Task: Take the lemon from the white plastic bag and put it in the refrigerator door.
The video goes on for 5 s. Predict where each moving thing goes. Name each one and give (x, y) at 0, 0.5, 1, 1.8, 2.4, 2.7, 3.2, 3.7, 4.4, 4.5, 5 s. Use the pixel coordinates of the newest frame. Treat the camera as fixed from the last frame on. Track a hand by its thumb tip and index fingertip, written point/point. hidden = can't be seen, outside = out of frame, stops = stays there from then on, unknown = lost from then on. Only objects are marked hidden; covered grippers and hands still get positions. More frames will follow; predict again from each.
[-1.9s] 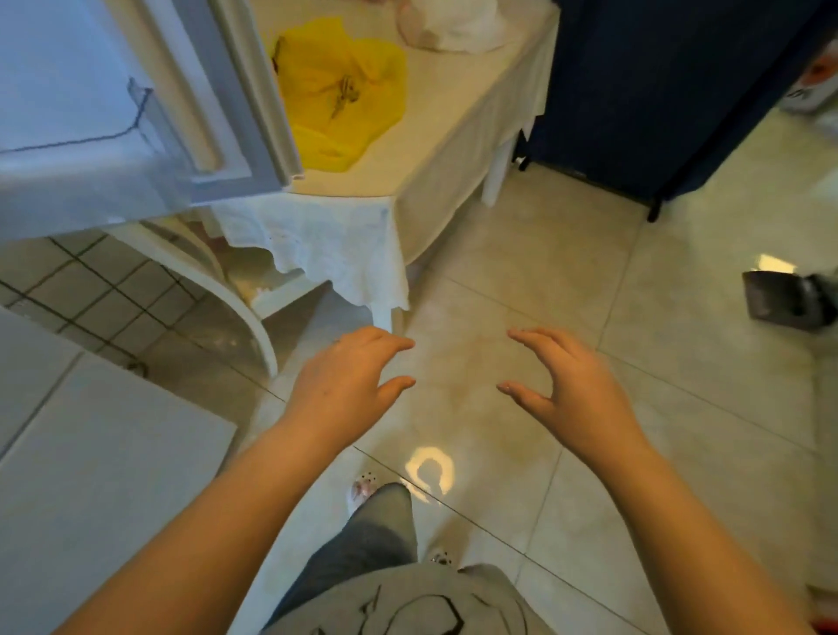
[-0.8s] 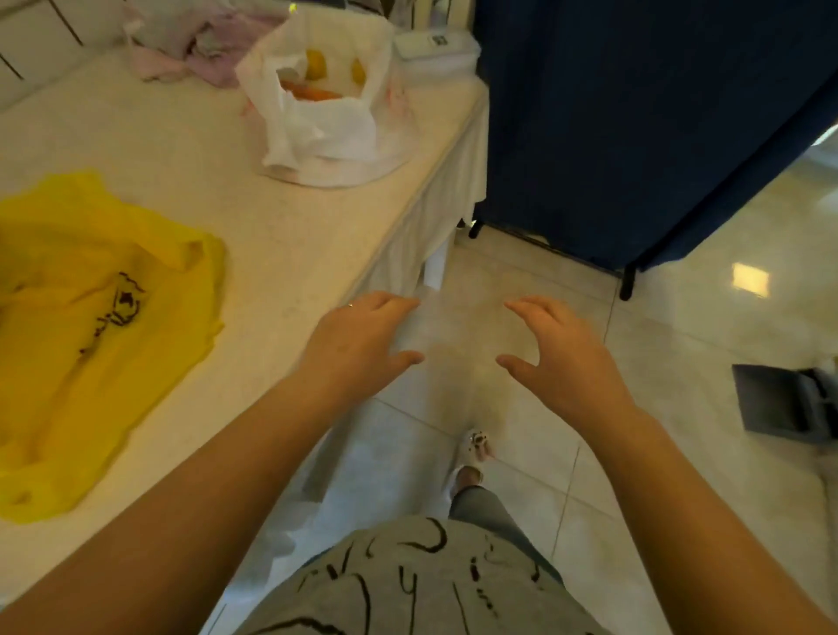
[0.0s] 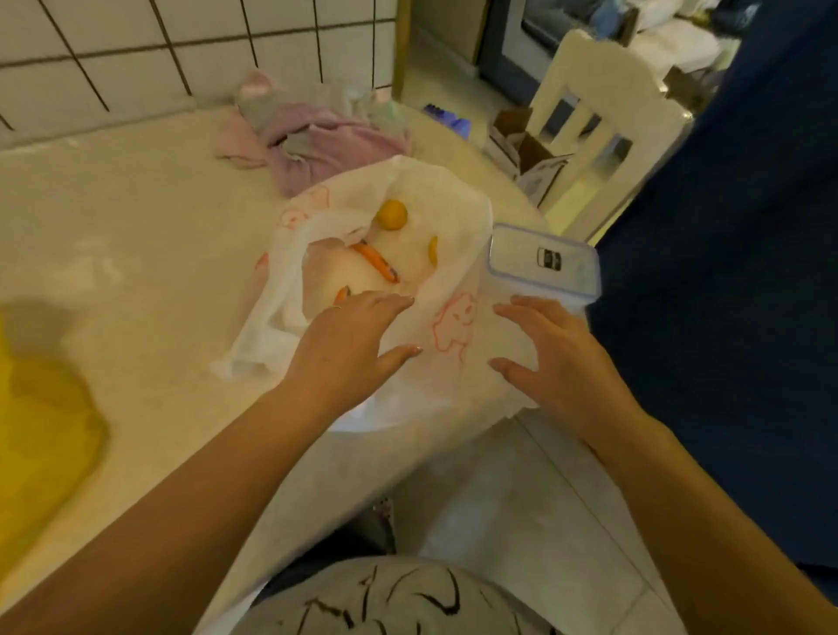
smooth yellow lemon: (392, 215) (392, 215) (392, 215) (398, 216) (391, 252) (370, 234) (283, 290) outside hidden hidden hidden
wrinkled lemon with stem: (433, 250) (433, 250) (429, 246) (423, 241) (419, 243) (407, 214) (325, 236) outside hidden hidden hidden
left hand: (421, 348)/(412, 295) (396, 260)/(397, 217) (400, 237)/(412, 209) (384, 212)/(394, 207) (367, 253)/(392, 227) (380, 246)/(365, 210) (323, 288)/(246, 268) outside unknown
right hand: (492, 362)/(497, 304) (425, 234)/(414, 220) (417, 256)/(419, 243) (426, 247)/(413, 231) (422, 262)/(406, 227) (404, 231)/(395, 191) (336, 273)/(298, 216) outside unknown

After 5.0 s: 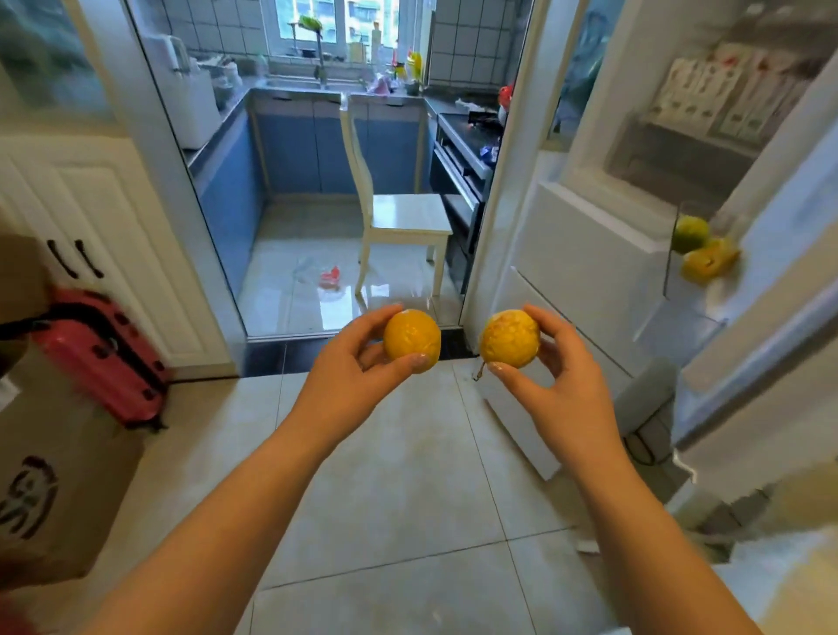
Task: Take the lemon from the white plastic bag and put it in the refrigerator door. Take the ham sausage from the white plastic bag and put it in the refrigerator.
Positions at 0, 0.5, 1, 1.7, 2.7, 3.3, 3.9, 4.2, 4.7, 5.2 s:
smooth yellow lemon: (411, 339) (506, 190) (634, 163) (732, 222) (738, 226) (738, 226) hidden hidden hidden hidden
wrinkled lemon with stem: (509, 338) (556, 211) (700, 175) (742, 234) (737, 242) (737, 242) hidden hidden hidden hidden
left hand: (424, 355)/(406, 301) (509, 201)/(514, 170) (625, 170)/(647, 142) (701, 224)/(751, 201) (677, 192)/(717, 193) (544, 277)/(566, 280) (400, 434)/(420, 456) (448, 581)/(477, 626) outside unknown
right hand: (489, 367)/(521, 306) (535, 224)/(570, 186) (662, 186)/(719, 147) (705, 242)/(753, 211) (681, 227)/(737, 211) (520, 284)/(557, 297) (322, 458)/(328, 507) (352, 618)/outside unknown

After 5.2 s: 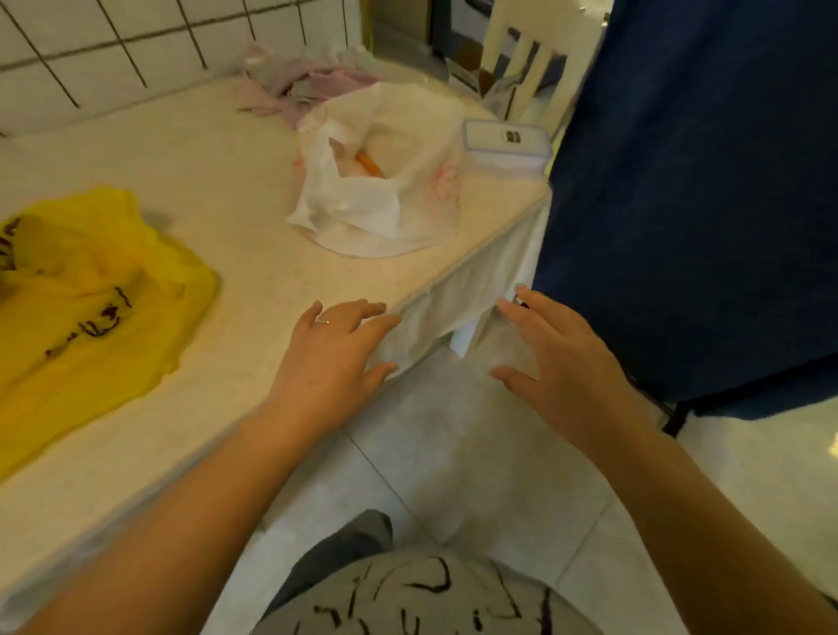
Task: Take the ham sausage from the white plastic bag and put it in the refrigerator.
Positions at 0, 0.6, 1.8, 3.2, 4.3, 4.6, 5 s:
left hand: (391, 365)/(394, 313) (395, 197)/(390, 166) (432, 217)/(421, 206) (298, 160)/(286, 149) (361, 175)/(360, 194) (350, 184)/(335, 174) (303, 199)/(300, 174)
right hand: (488, 372)/(501, 302) (454, 185)/(446, 139) (447, 197)/(424, 195) (333, 130)/(307, 131) (393, 177)/(380, 184) (372, 173)/(355, 171) (314, 166)/(300, 181)

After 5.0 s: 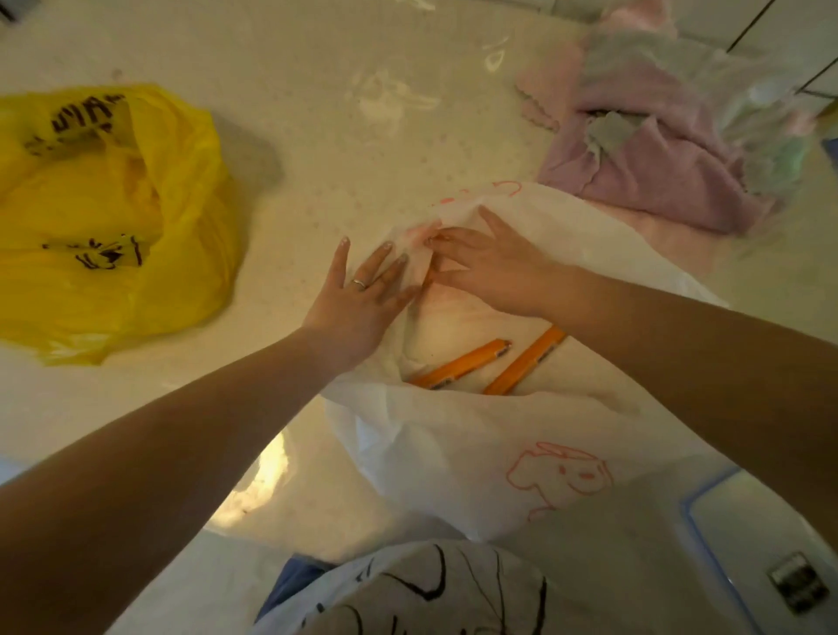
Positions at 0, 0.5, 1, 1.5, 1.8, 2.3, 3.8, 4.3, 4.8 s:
pair of orange ham sausages: (461, 365) (461, 365) (436, 294) (491, 350) (478, 348) (487, 342) (413, 256) outside hidden
pair of orange ham sausages: (526, 360) (526, 360) (526, 360) (536, 341) (532, 355) (546, 371) (631, 365) hidden hidden
left hand: (388, 309)/(425, 272) (415, 302)/(405, 249) (425, 298)/(428, 289) (511, 342)/(496, 329) (478, 340)/(480, 316) (483, 344)/(489, 314) (442, 213)/(420, 188) outside unknown
right hand: (456, 277)/(430, 270) (438, 255)/(416, 244) (462, 270)/(456, 272) (569, 316)/(557, 311) (539, 313)/(518, 298) (606, 363)/(586, 342) (539, 296)/(525, 271) outside unknown

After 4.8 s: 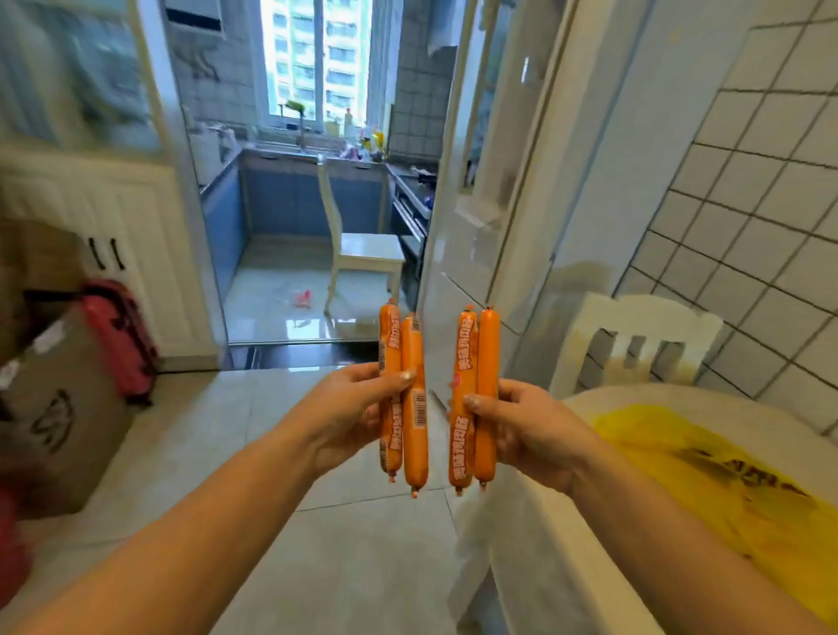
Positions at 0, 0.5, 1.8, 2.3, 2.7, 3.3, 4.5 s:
pair of orange ham sausages: (403, 397) (323, 258) (468, 171) (521, 170) (530, 179) (533, 181) (580, 169)
pair of orange ham sausages: (474, 398) (366, 241) (478, 160) (530, 159) (571, 165) (571, 180) (575, 185)
left hand: (414, 375)/(418, 375) (327, 239)/(329, 241) (469, 160)/(472, 163) (521, 161)/(525, 164) (531, 169)/(536, 172) (534, 172)/(539, 173) (572, 170)/(579, 167)
right hand: (459, 396)/(448, 388) (359, 241)/(355, 243) (479, 164)/(480, 167) (531, 164)/(531, 167) (575, 175)/(578, 174) (576, 189)/(581, 183) (577, 164)/(580, 149)

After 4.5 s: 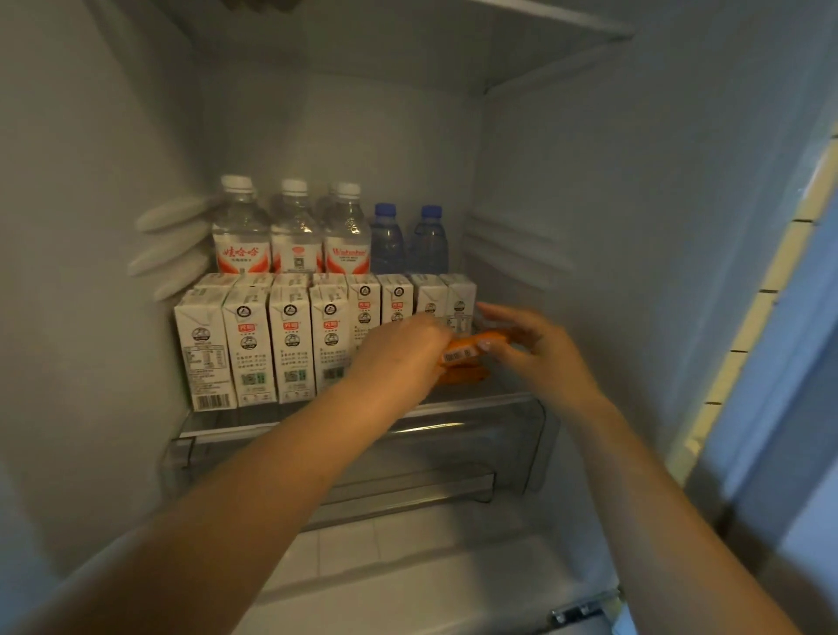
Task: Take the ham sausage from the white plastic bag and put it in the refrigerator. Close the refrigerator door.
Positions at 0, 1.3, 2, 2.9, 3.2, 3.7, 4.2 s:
pair of orange ham sausages: (469, 347) (421, 391) (436, 391) stops
white refrigerator door: (799, 524) (799, 524) (799, 524) (799, 524) (799, 524) outside outside
left hand: (450, 358)/(454, 340) (426, 437)/(414, 374) outside/(353, 570) unknown
right hand: (479, 344)/(477, 303) (464, 399)/(466, 377) (542, 564)/(536, 477) unknown

